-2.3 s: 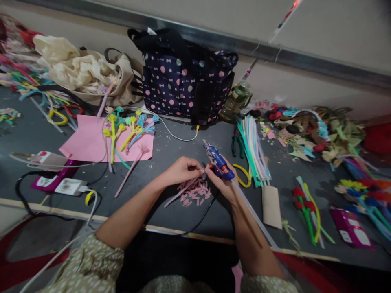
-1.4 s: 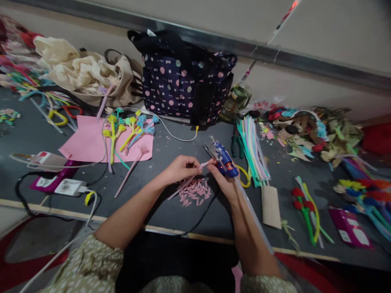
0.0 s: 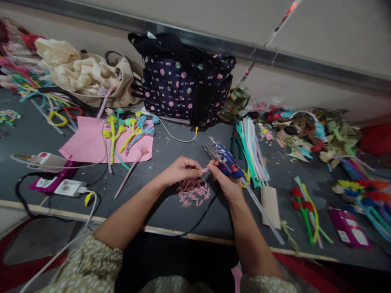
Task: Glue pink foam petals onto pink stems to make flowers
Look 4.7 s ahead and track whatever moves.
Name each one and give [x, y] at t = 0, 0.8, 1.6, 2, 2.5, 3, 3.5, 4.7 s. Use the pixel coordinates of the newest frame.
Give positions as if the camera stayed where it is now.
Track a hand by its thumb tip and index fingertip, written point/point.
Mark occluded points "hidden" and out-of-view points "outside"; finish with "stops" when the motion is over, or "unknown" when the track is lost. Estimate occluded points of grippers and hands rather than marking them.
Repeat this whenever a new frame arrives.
blue hot glue gun: hidden [222, 161] [224, 160] [231, 158] [215, 165] [211, 165] [214, 166] [215, 167]
pink flower stem: [192, 177] [191, 179] [191, 178] [190, 172] [181, 166] [181, 166] [185, 171] [186, 172]
left hand: [205, 173]/[203, 177] [204, 172]/[202, 175] [205, 171]/[204, 173] [202, 161]/[201, 163] [190, 150]/[189, 151] [191, 150]/[191, 152] [193, 152]/[192, 151] [194, 153]/[192, 154]

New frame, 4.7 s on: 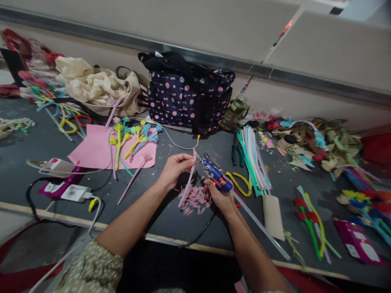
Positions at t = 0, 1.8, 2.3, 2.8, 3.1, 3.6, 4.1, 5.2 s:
blue hot glue gun: [217, 174] [215, 176] [213, 175] [212, 168] [205, 172] [214, 168] [231, 166] [233, 168]
pink flower stem: [188, 179] [188, 179] [188, 179] [182, 174] [182, 174] [183, 175] [193, 180] [189, 186]
left hand: [196, 161]/[195, 161] [195, 160]/[194, 161] [196, 162]/[194, 162] [191, 156]/[189, 157] [191, 156]/[189, 157] [193, 157]/[191, 158] [203, 170]/[202, 169] [205, 174]/[202, 175]
right hand: [203, 182]/[207, 185] [203, 183]/[207, 185] [202, 181]/[207, 183] [207, 177]/[208, 175] [205, 180]/[206, 177] [207, 175]/[210, 173] [214, 170]/[219, 168] [215, 171]/[220, 168]

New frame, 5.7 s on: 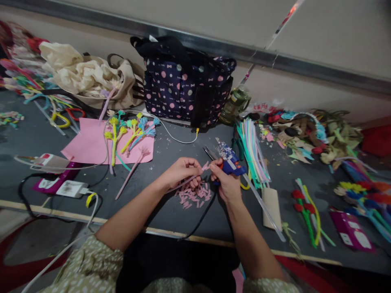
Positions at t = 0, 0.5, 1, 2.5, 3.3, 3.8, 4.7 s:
blue hot glue gun: [230, 160] [230, 162] [229, 162] [235, 163] [219, 166] stops
pink flower stem: [188, 180] [190, 179] [190, 179] [189, 178] [183, 171] stops
left hand: [205, 172]/[201, 173] [203, 173]/[201, 174] [203, 174]/[201, 174] [203, 168]/[200, 170] [194, 153]/[193, 155] stops
right hand: [211, 165]/[217, 163] [211, 165]/[215, 165] [211, 166]/[214, 165] [221, 161]/[218, 164] [210, 172]/[205, 179] [207, 172]/[206, 184] [205, 173]/[207, 181]

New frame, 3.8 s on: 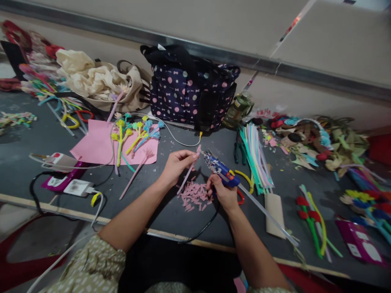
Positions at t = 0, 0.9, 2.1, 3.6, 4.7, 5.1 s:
blue hot glue gun: [221, 170] [220, 171] [220, 172] [197, 170] [228, 163] [229, 162]
pink flower stem: [188, 173] [189, 172] [189, 173] [174, 162] [191, 177] [194, 177]
left hand: [199, 156]/[198, 158] [199, 156]/[198, 159] [199, 156]/[198, 158] [175, 143]/[174, 146] [202, 162]/[200, 163] [204, 163]/[202, 165]
right hand: [211, 175]/[209, 187] [208, 176]/[210, 184] [207, 177]/[209, 184] [197, 178]/[197, 176] [212, 168]/[213, 166] [213, 167]/[213, 164]

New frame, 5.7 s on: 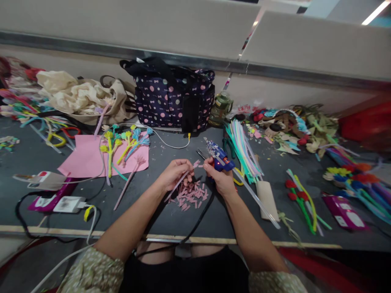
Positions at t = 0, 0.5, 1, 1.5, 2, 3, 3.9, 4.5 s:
pink flower stem: [181, 180] [181, 182] [181, 182] [181, 182] [181, 182] [181, 177] [178, 176] [174, 173]
left hand: [195, 168]/[192, 170] [194, 173]/[193, 173] [193, 174]/[193, 175] [193, 175]/[193, 175] [193, 176]/[194, 176] [192, 163]/[190, 165] [185, 156]/[186, 157] [183, 156]/[183, 156]

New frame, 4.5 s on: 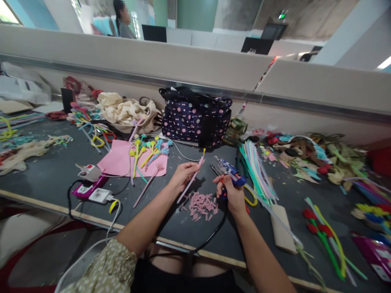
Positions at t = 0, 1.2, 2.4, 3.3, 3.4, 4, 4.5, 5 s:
blue hot glue gun: [231, 173] [222, 176] [222, 178] [222, 178] [222, 178] [222, 178] [221, 177] [217, 177]
right hand: [225, 176]/[219, 181] [216, 181]/[211, 188] [214, 182]/[211, 192] [214, 182]/[216, 192] [214, 182]/[217, 193] [214, 182]/[217, 193] [213, 181]/[216, 193] [212, 186]/[213, 184]

